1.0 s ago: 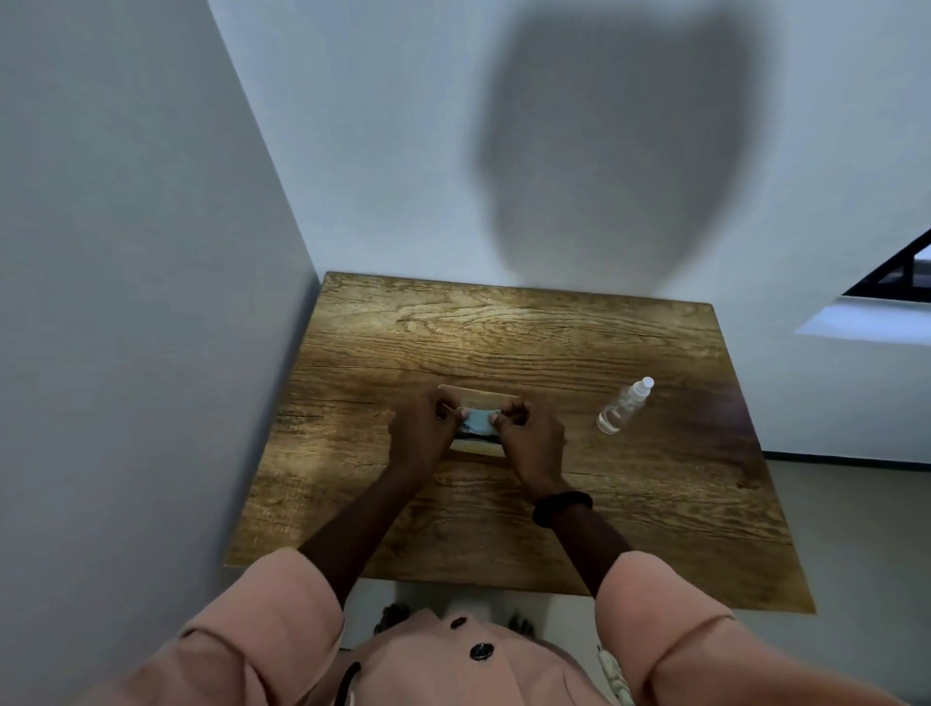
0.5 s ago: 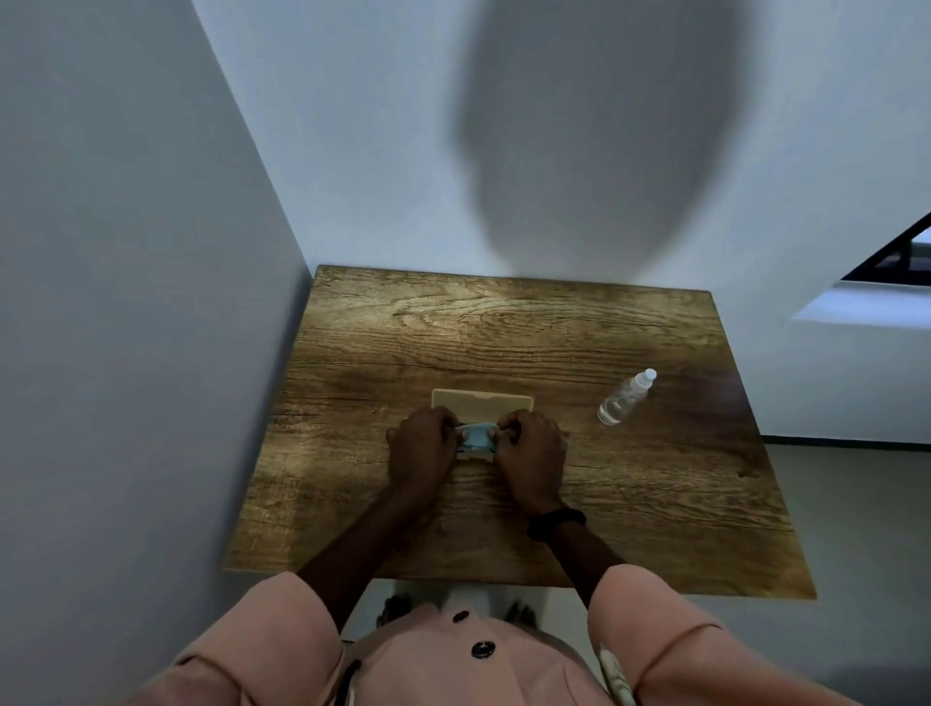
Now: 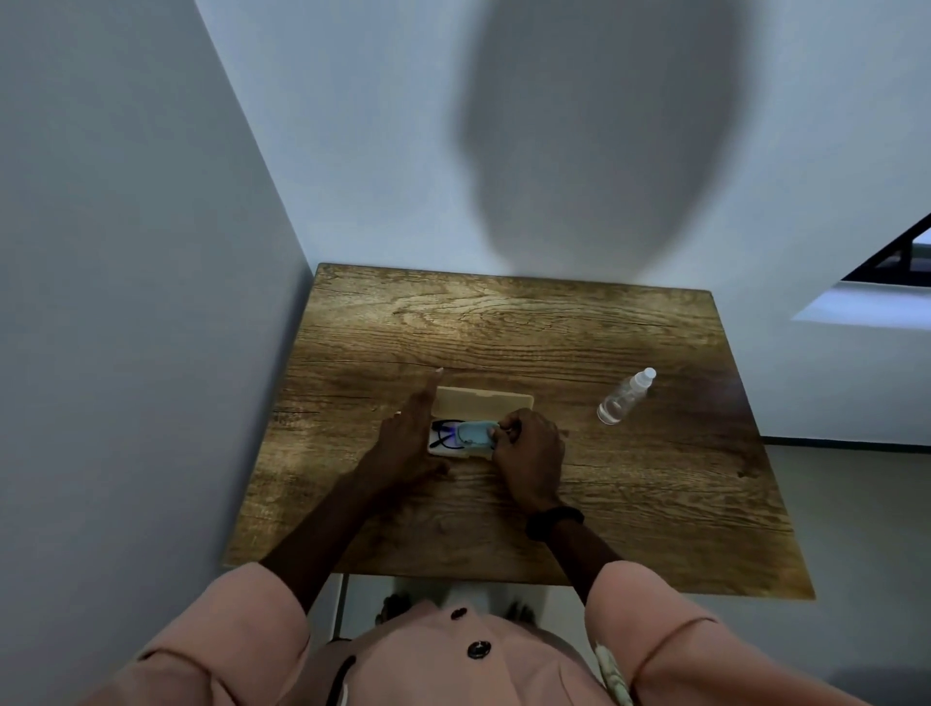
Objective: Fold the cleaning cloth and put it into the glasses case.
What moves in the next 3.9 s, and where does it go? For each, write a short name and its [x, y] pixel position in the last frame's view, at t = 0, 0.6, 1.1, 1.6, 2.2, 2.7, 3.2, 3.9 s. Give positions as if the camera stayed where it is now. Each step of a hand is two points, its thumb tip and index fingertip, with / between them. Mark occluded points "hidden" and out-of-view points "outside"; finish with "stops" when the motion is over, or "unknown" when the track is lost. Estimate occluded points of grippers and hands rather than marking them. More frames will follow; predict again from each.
small clear spray bottle: [624, 397] [624, 397] [624, 397] [624, 397] [624, 397] [624, 397] [624, 397] [594, 383]
left hand: [461, 466]/[436, 369] [470, 458]/[440, 386] [463, 458]/[447, 428] [459, 457]/[446, 424] [459, 459]/[445, 427] [457, 460]/[445, 429] [461, 454]/[449, 427] [461, 430]/[449, 395]
right hand: [493, 433]/[502, 431] [493, 462]/[528, 381] [510, 462]/[511, 427] [514, 465]/[513, 430] [514, 469]/[513, 432] [511, 467]/[513, 429] [598, 439]/[664, 407] [578, 394]/[595, 381]

